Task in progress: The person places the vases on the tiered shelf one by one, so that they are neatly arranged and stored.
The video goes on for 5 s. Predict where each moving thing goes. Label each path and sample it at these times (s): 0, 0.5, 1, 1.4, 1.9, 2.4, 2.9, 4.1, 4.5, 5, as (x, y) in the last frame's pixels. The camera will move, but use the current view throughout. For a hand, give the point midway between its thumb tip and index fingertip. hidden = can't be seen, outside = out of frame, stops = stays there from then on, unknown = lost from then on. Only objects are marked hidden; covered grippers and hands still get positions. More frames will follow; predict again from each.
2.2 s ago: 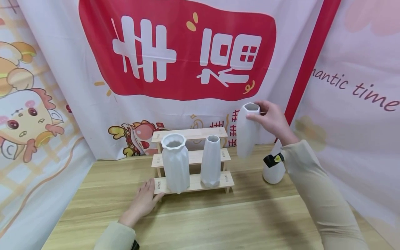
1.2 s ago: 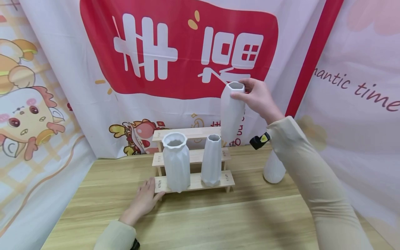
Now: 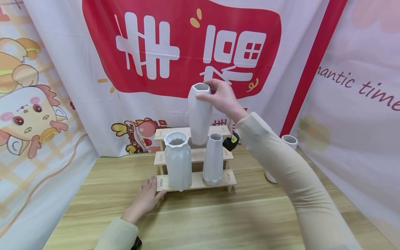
white vase with pentagonal mouth: (199, 114) (189, 118) (184, 120) (181, 121) (177, 122) stops
right hand: (196, 89) (184, 96) (179, 100) (176, 104) (171, 107) (168, 110) (169, 110) (178, 104) (193, 97) (213, 103)

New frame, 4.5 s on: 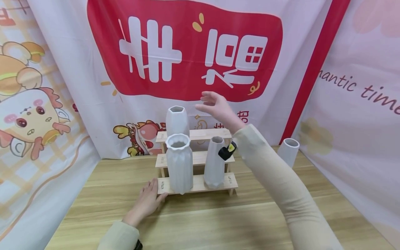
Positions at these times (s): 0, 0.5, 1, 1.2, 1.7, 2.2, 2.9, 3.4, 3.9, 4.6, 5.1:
smooth white vase with round mouth: (287, 155) (287, 155) (287, 155) (287, 155) (287, 155) (287, 155) (287, 155) (287, 155) (287, 155) (286, 164) (285, 164)
right hand: (195, 100) (215, 106) (231, 109) (238, 110) (256, 113) (273, 119) (286, 128) (290, 133) (291, 140) (286, 149) (284, 153)

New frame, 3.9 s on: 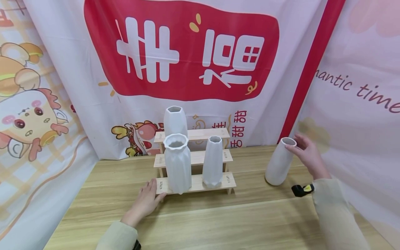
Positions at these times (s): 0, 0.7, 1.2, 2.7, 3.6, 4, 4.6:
right hand: (288, 139) (283, 148) (281, 152) (281, 156) (280, 155) (281, 155) (280, 149)

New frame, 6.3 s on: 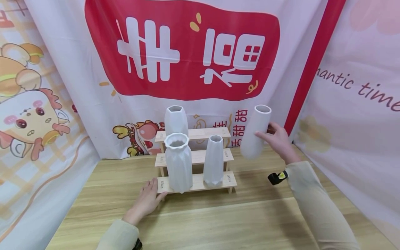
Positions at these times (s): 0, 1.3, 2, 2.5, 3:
smooth white vase with round mouth: (256, 132) (229, 129) (219, 128) (214, 128) (212, 129)
right hand: (255, 126) (228, 123) (217, 125) (212, 126) (210, 127)

